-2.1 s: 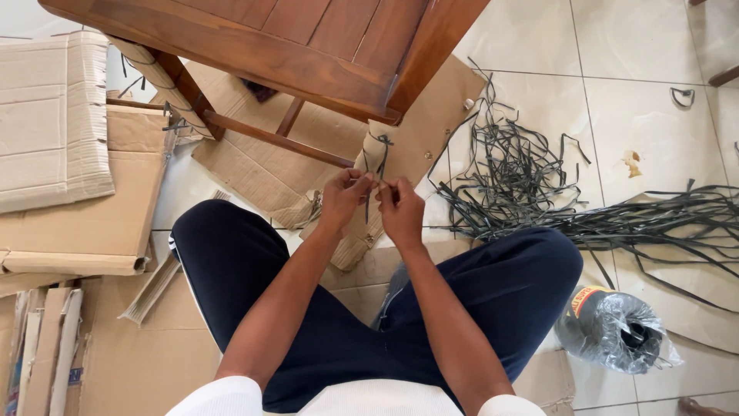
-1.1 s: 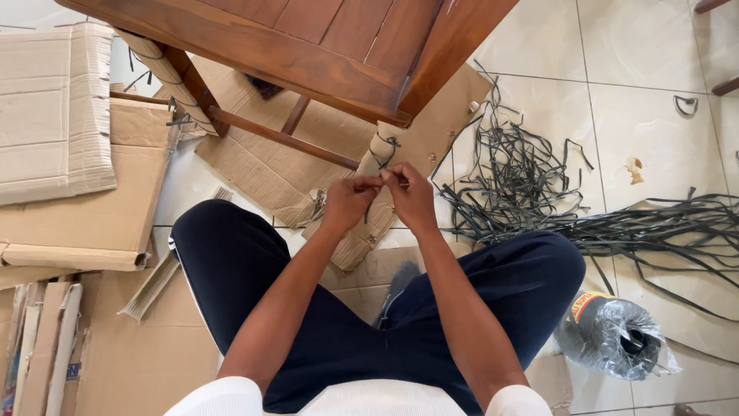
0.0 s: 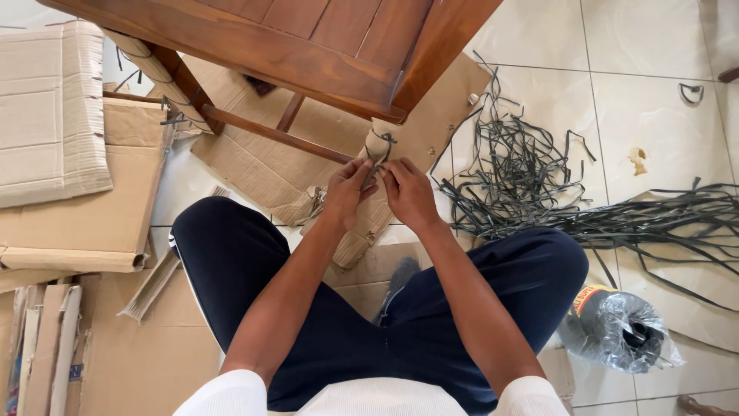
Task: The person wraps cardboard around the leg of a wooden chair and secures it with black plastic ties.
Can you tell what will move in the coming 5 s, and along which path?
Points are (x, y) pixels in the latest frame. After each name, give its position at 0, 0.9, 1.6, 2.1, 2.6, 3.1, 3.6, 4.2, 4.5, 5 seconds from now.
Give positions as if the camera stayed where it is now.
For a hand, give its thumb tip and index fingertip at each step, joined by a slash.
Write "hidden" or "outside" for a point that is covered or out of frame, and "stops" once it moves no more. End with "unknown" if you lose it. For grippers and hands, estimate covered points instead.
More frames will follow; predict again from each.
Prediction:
left hand: (367, 163)/(371, 163) (367, 176)/(366, 172) (359, 171)/(356, 170) (349, 162)/(348, 164) (360, 179)/(367, 176) (368, 175)/(374, 168) (378, 156)/(375, 157) (377, 156)/(373, 160) (376, 160)/(373, 163) (373, 162)/(373, 156)
right hand: (384, 171)/(383, 169) (387, 175)/(383, 166) (406, 155)/(408, 153) (405, 152)/(410, 152) (394, 172)/(389, 166) (381, 169)/(381, 159) (382, 170)/(381, 162) (385, 166)/(386, 165) (384, 167)/(379, 162) (380, 171)/(376, 165)

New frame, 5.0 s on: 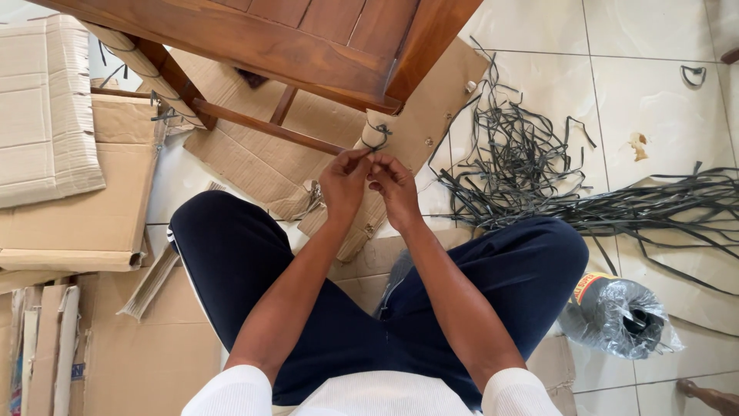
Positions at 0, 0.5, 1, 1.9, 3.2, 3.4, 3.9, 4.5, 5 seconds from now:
black plastic tie: hidden hidden hidden hidden hidden hidden (470, 168) (443, 165) (391, 193)
left hand: (368, 158)/(368, 152) (372, 152)/(371, 148) (373, 151)/(370, 148) (370, 162)/(361, 159) (393, 204)/(386, 202) (393, 209)/(385, 204) (393, 206)/(386, 204) (389, 200)/(383, 197) (381, 184)/(378, 191)
right hand: (376, 167)/(371, 160) (377, 169)/(377, 168) (375, 172)/(375, 175) (373, 182)/(377, 182) (454, 183)/(460, 181) (455, 173)/(464, 165) (452, 172)/(467, 160) (436, 168)/(439, 157) (379, 204)/(378, 198)

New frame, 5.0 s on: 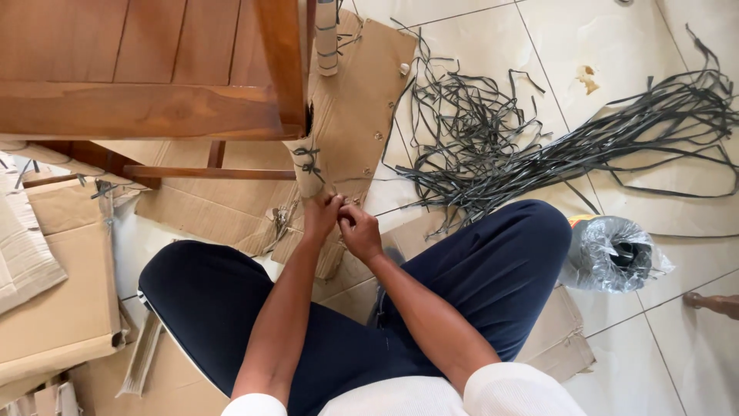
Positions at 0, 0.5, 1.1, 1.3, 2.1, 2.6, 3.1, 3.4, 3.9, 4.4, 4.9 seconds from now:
black plastic tie: (352, 201) (363, 193) (371, 209) (386, 189) (332, 144) (316, 159) (322, 160) (326, 166) (311, 191) (314, 194) (309, 188)
left hand: (341, 194)/(342, 201) (343, 214)/(343, 212) (341, 272)/(337, 275) (331, 278)/(330, 275) (285, 167)/(280, 163) (288, 169)/(287, 155) (281, 185)/(283, 188) (297, 190)/(296, 187) (308, 192)/(308, 195) (316, 196)/(316, 195) (321, 206)/(321, 200)
right hand: (342, 216)/(338, 211) (367, 190)/(352, 194) (395, 157)/(392, 161) (410, 146)/(406, 148) (342, 142)/(338, 139) (325, 152)/(311, 140) (328, 159)/(337, 162) (333, 172)/(336, 179) (316, 200)/(318, 205) (328, 202)/(324, 199) (308, 194)/(313, 191)

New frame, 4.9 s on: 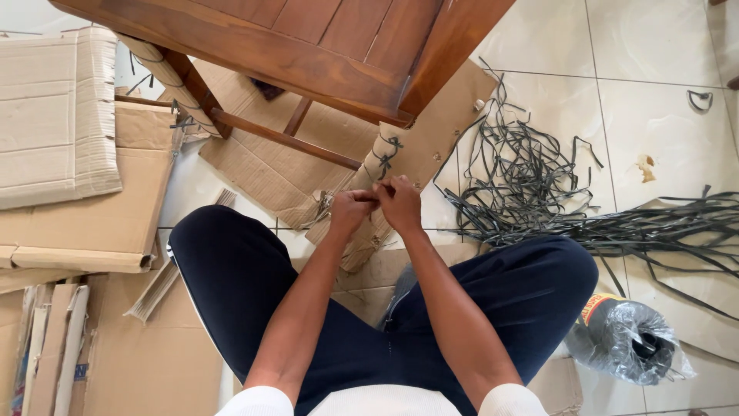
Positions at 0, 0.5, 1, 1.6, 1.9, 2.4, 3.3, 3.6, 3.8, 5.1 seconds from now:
left hand: (377, 201)/(378, 197) (370, 188)/(364, 190) (363, 178)/(369, 185) (362, 179)/(366, 180) (363, 178)/(366, 182) (366, 184)/(370, 176) (356, 182)/(351, 184) (352, 179)/(345, 184) (349, 176)/(342, 181) (367, 178)/(365, 179)
right hand: (375, 186)/(379, 185) (379, 192)/(374, 185) (376, 188)/(377, 186) (377, 188)/(377, 183) (376, 185)/(378, 180) (377, 185)/(376, 180) (392, 177)/(397, 176) (398, 172)/(403, 172) (399, 170)/(405, 171) (380, 188)/(374, 179)

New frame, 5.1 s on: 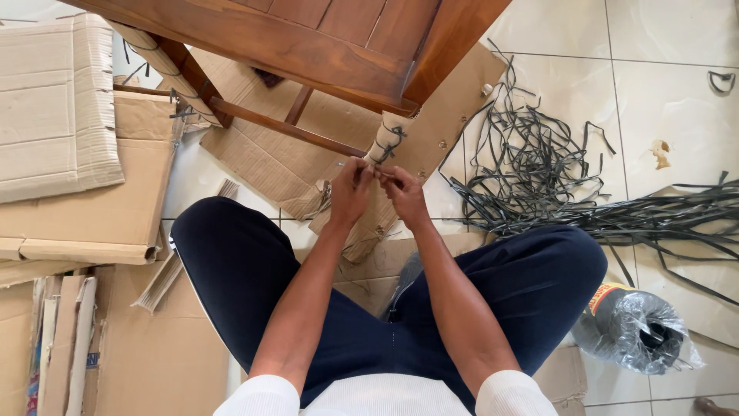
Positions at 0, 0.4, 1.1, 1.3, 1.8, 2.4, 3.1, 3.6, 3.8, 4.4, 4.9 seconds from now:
left hand: (370, 168)/(368, 170) (361, 159)/(360, 153) (374, 163)/(373, 164) (372, 161)/(374, 164) (374, 162)/(374, 166) (371, 164)/(370, 163) (369, 154)/(366, 152) (372, 155)/(370, 153) (376, 157)/(373, 154) (380, 167)/(376, 160) (386, 176)/(385, 174)
right hand: (383, 179)/(377, 169) (378, 174)/(379, 167) (377, 175)/(379, 169) (376, 174)/(374, 174) (380, 171)/(380, 169) (378, 173)/(374, 169) (385, 173)/(385, 178) (378, 179)/(379, 183) (380, 178)/(381, 183) (388, 194)/(389, 190) (401, 201)/(402, 197)

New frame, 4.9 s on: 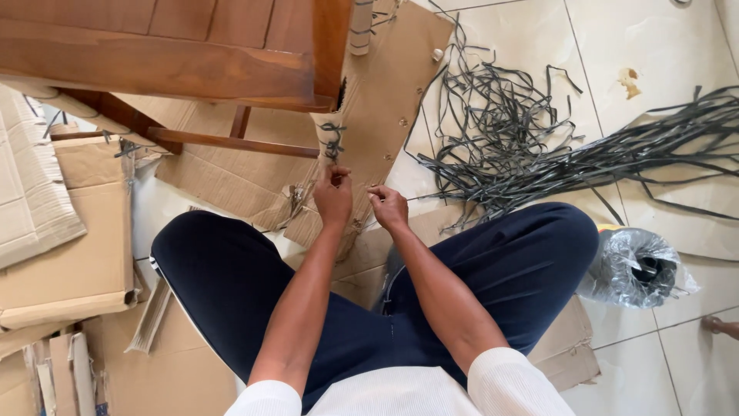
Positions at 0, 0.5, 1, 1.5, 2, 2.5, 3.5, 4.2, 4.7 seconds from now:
black plastic tie: hidden hidden (448, 148) (450, 143) (380, 154) (366, 171) (374, 146) (316, 129) (321, 140)
left hand: (345, 173)/(344, 171) (383, 189)/(386, 187) (382, 192)/(387, 189) (380, 189)/(382, 186) (364, 183)/(364, 186) (349, 188)/(346, 189) (322, 173)/(316, 168) (316, 156)/(301, 140) (309, 150)/(308, 146)
right hand: (370, 193)/(370, 189) (411, 170)/(413, 168) (445, 150)/(452, 140) (449, 148)/(451, 138) (371, 192)/(366, 192) (360, 198)/(355, 205) (388, 151)/(388, 159) (332, 127)/(334, 124) (342, 115)/(333, 125)

